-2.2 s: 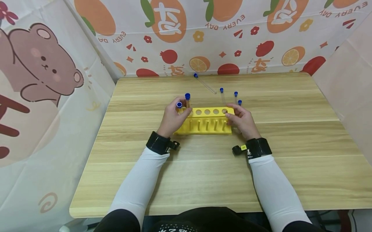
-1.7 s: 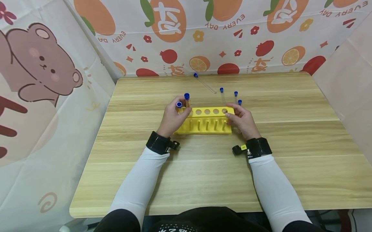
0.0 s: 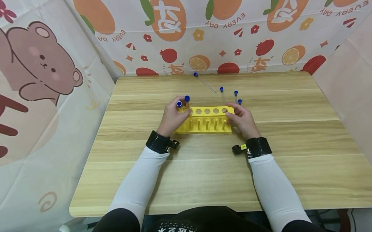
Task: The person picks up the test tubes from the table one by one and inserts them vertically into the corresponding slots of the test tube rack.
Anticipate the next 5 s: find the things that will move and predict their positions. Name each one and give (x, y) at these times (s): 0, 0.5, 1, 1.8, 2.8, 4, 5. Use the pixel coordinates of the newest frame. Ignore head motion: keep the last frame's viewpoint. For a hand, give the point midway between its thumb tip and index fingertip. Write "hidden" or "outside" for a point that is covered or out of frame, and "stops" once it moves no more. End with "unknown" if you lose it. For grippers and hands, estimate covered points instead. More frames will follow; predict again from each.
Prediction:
left hand: (181, 106) (180, 106) (181, 106) (182, 106) (176, 106) (176, 112) (176, 112)

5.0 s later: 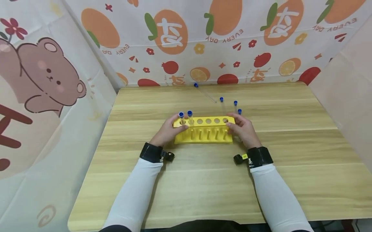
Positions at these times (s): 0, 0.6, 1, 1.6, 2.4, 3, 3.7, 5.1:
right hand: (218, 118) (218, 118) (226, 110) (233, 106) (231, 114) (231, 115) (233, 116) (236, 115)

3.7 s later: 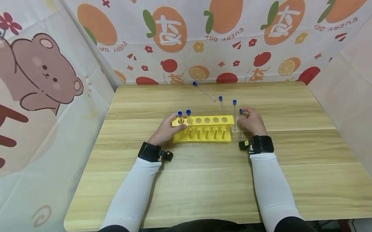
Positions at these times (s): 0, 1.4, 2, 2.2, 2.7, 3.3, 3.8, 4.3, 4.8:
clear test tube with blue cap: (240, 126) (243, 126) (245, 123) (248, 120) (252, 108) (251, 97) (235, 98) (225, 97) (211, 100)
right hand: (232, 115) (235, 114) (238, 112) (242, 107) (245, 97) (245, 89) (229, 90) (217, 90) (205, 93)

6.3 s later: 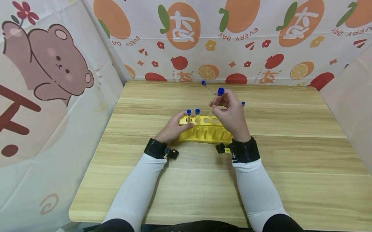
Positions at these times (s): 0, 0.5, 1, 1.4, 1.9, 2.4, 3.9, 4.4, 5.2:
clear test tube with blue cap: (214, 105) (212, 107) (210, 108) (209, 108) (210, 110) (208, 112) (206, 119) stops
right hand: (204, 101) (201, 102) (199, 102) (199, 103) (200, 101) (198, 103) (194, 114) stops

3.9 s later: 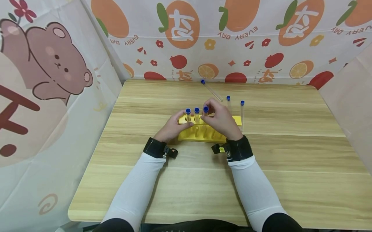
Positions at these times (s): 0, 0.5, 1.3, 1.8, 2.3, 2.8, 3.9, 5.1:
right hand: (193, 113) (193, 114) (193, 115) (193, 115) (192, 116) (191, 115) (190, 110) (221, 89)

